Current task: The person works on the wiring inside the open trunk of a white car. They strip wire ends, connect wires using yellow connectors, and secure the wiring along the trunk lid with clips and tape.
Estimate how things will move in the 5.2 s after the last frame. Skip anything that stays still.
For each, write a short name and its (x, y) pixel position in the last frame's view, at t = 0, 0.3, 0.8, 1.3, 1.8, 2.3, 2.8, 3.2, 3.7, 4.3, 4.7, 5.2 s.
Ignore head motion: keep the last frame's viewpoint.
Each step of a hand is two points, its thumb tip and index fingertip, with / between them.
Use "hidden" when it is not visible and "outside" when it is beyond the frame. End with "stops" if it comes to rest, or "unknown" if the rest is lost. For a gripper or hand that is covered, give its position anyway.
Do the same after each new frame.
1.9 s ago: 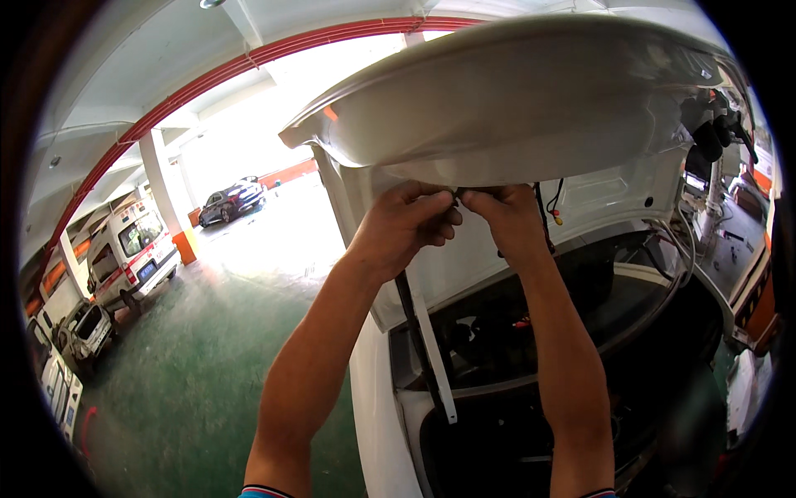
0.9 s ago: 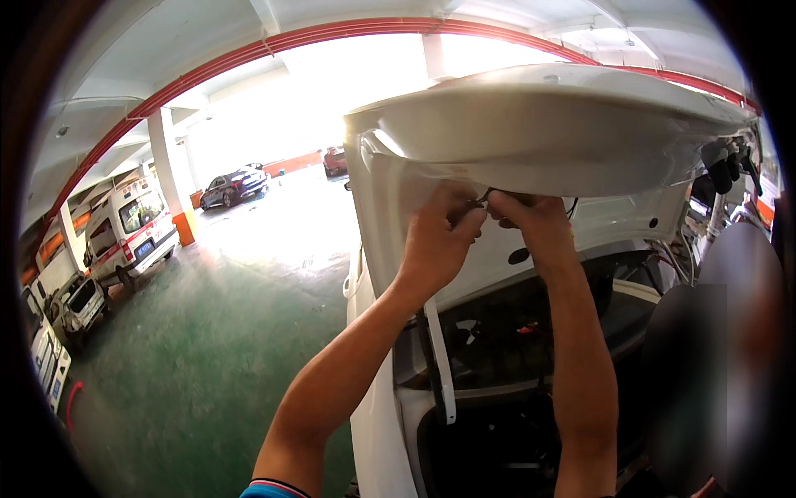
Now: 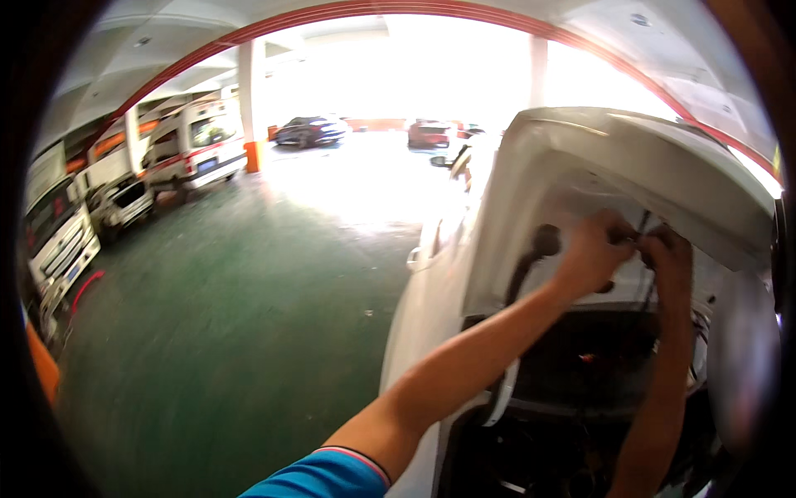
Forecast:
black wiring harness with plug: (638, 234) (622, 237) (631, 222) (626, 231) (633, 219) (640, 229) (621, 224) (622, 226) (626, 212) (622, 210) (623, 223) (621, 219)
left hand: (629, 245)/(623, 233) (627, 247)/(617, 242) (610, 251)/(604, 237) (629, 242)/(619, 232) (622, 224)/(628, 233) (627, 238)/(621, 229) (616, 237)/(613, 231) (618, 231)/(615, 230) (623, 220)/(616, 221) (612, 206)/(610, 221) (611, 201)/(621, 232) (611, 211)/(618, 218)
right hand: (644, 242)/(645, 247) (632, 228)/(639, 237) (579, 244)/(588, 245) (645, 236)/(639, 230) (632, 230)/(625, 222) (653, 246)/(649, 255) (652, 360)/(653, 348) (573, 484)/(574, 486) outside outside outside outside

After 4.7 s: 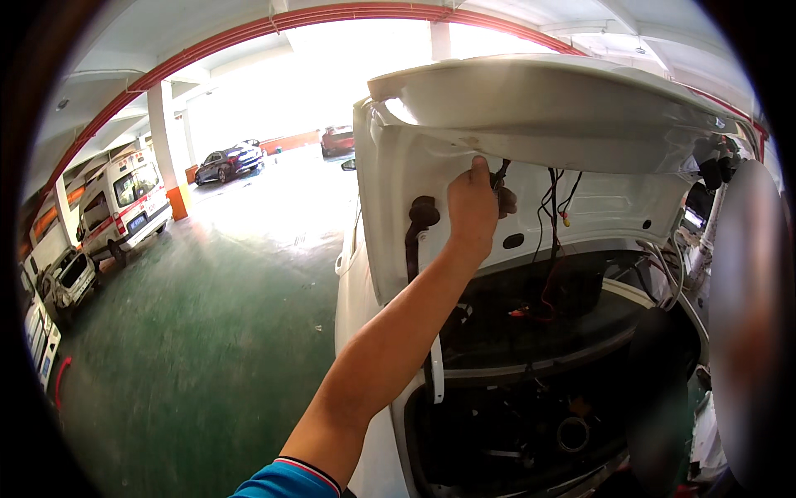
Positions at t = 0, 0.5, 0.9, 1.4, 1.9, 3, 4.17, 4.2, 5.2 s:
left hand: (481, 158)/(501, 185) (480, 168)/(494, 172) (487, 174)/(488, 166) (487, 180)/(491, 182) (483, 177)/(489, 186) (500, 199)/(502, 184) (505, 185)/(507, 188) (505, 185)/(506, 188) (500, 189)/(502, 192)
right hand: outside outside (520, 474)/(525, 469) (514, 203)/(510, 186) (496, 182)/(488, 183) (539, 178)/(535, 177) (524, 180)/(527, 176) (524, 180)/(528, 176) (437, 250)/(437, 247)

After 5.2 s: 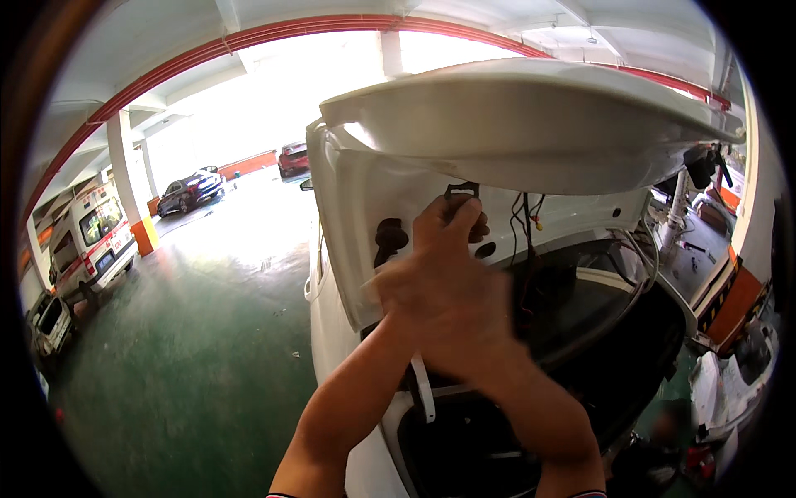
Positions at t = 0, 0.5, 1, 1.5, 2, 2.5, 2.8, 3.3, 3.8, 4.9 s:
left hand: (478, 200)/(479, 203) (458, 186)/(470, 195) (459, 186)/(459, 199) (482, 212)/(469, 200) (483, 224)/(475, 218) (463, 187)/(470, 201) (461, 183)/(455, 188) (458, 169)/(462, 181) (459, 189)/(466, 195) (457, 190)/(459, 193)
right hand: (417, 277)/(417, 273) (477, 187)/(469, 175) (486, 186)/(484, 183) (470, 190)/(476, 184) (424, 234)/(431, 212) (509, 191)/(493, 194) (481, 162)/(470, 163) (487, 167)/(474, 164) (485, 190)/(475, 172) (546, 227)/(545, 205)

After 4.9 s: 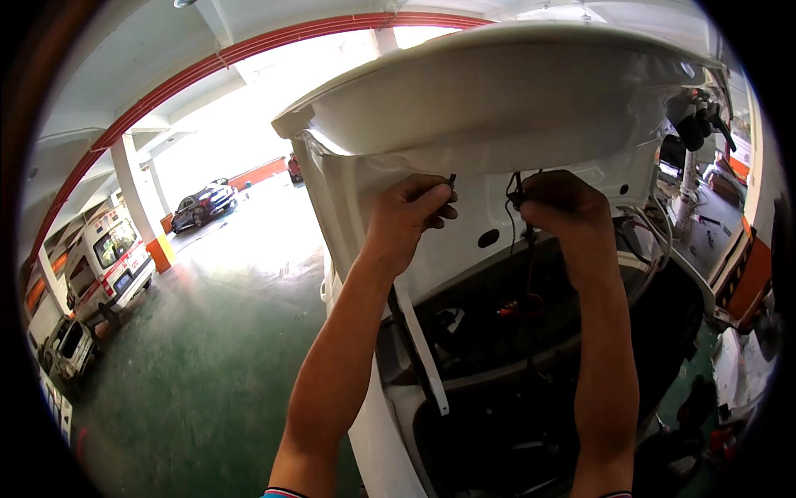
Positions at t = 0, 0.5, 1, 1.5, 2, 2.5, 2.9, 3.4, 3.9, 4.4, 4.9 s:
black wiring harness with plug: (450, 186) (418, 178) (386, 131) (377, 128) (357, 119) (369, 122) (378, 118) (446, 156) (445, 164) (450, 174) (448, 181)
left hand: (440, 183)/(444, 185) (419, 195)/(426, 187) (374, 156)/(385, 150) (366, 146)/(384, 147) (346, 136)/(356, 133) (353, 131)/(361, 134) (359, 128)/(368, 130) (435, 173)/(434, 168) (443, 174)/(438, 166) (435, 180)/(437, 174) (439, 178)/(443, 174)
right hand: (529, 210)/(528, 188) (576, 426)/(576, 417) outside outside outside outside outside outside (590, 462)/(590, 462) (531, 288)/(523, 279) (478, 159)/(462, 156)

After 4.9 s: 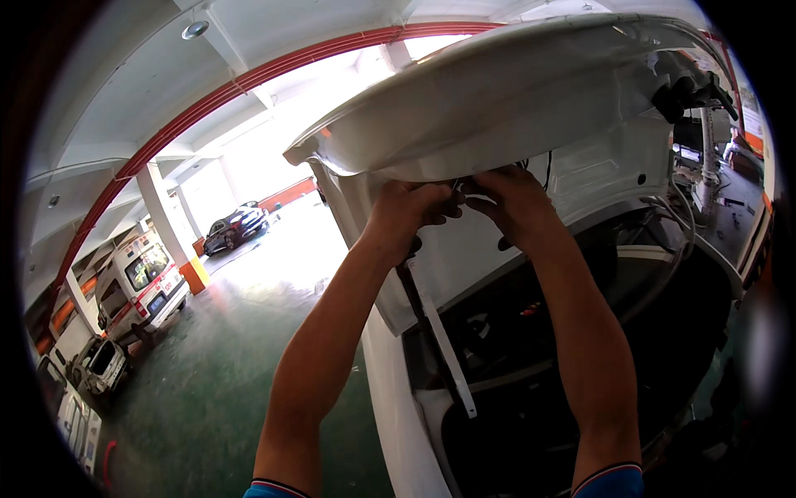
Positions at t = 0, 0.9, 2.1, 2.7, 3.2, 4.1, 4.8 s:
black wiring harness with plug: (455, 189) (450, 188) (452, 187) (459, 194) (449, 194) (455, 196) (434, 179)
left hand: (446, 188)/(452, 183) (456, 195)/(447, 179) (446, 186)/(447, 184) (460, 189)/(456, 184) (449, 172)/(450, 174) (451, 181)/(452, 180) (425, 184)/(427, 182)
right hand: (479, 166)/(467, 164) (477, 160)/(472, 166) (486, 187)/(479, 186) (474, 179)/(468, 177) (477, 178)/(469, 179) (477, 174)/(468, 175) (447, 319)/(442, 318)

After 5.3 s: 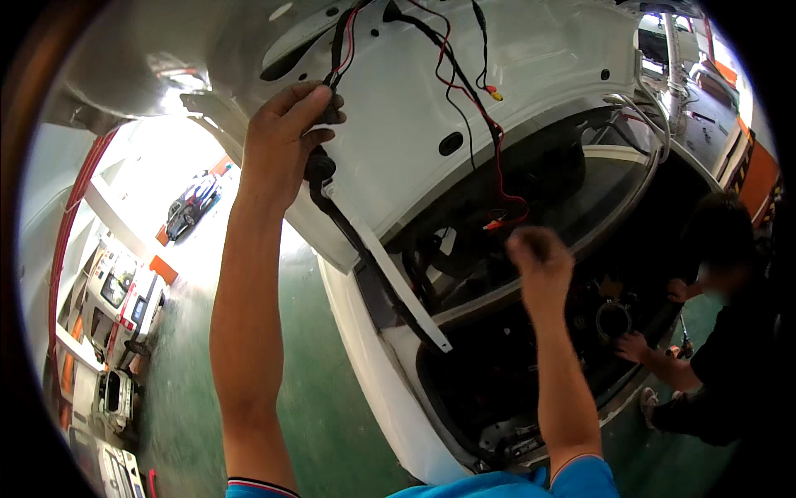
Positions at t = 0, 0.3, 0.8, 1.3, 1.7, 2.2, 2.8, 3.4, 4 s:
black wiring harness with plug: (331, 85) (336, 85) (334, 85) (351, 85) (356, 95) (359, 89) (370, 94) (377, 93) (368, 104)
thin red and black wire: (499, 162) (502, 163) (569, 111) (523, 116) hidden hidden hidden hidden hidden
left hand: (320, 88)/(329, 89) (324, 86)/(331, 89) (330, 88)/(328, 84) (350, 88)/(346, 84) (351, 83)/(353, 80) (343, 67)/(350, 72) (357, 73)/(353, 78) (359, 68)/(366, 76) (366, 81)/(368, 81)
right hand: (513, 240)/(515, 232) (511, 190)/(517, 169) (556, 174)/(560, 171) (555, 144)/(563, 122) (372, 63)/(371, 66) (384, 63)/(382, 74) (383, 61)/(386, 73) (393, 60)/(391, 75) (390, 63)/(387, 73)

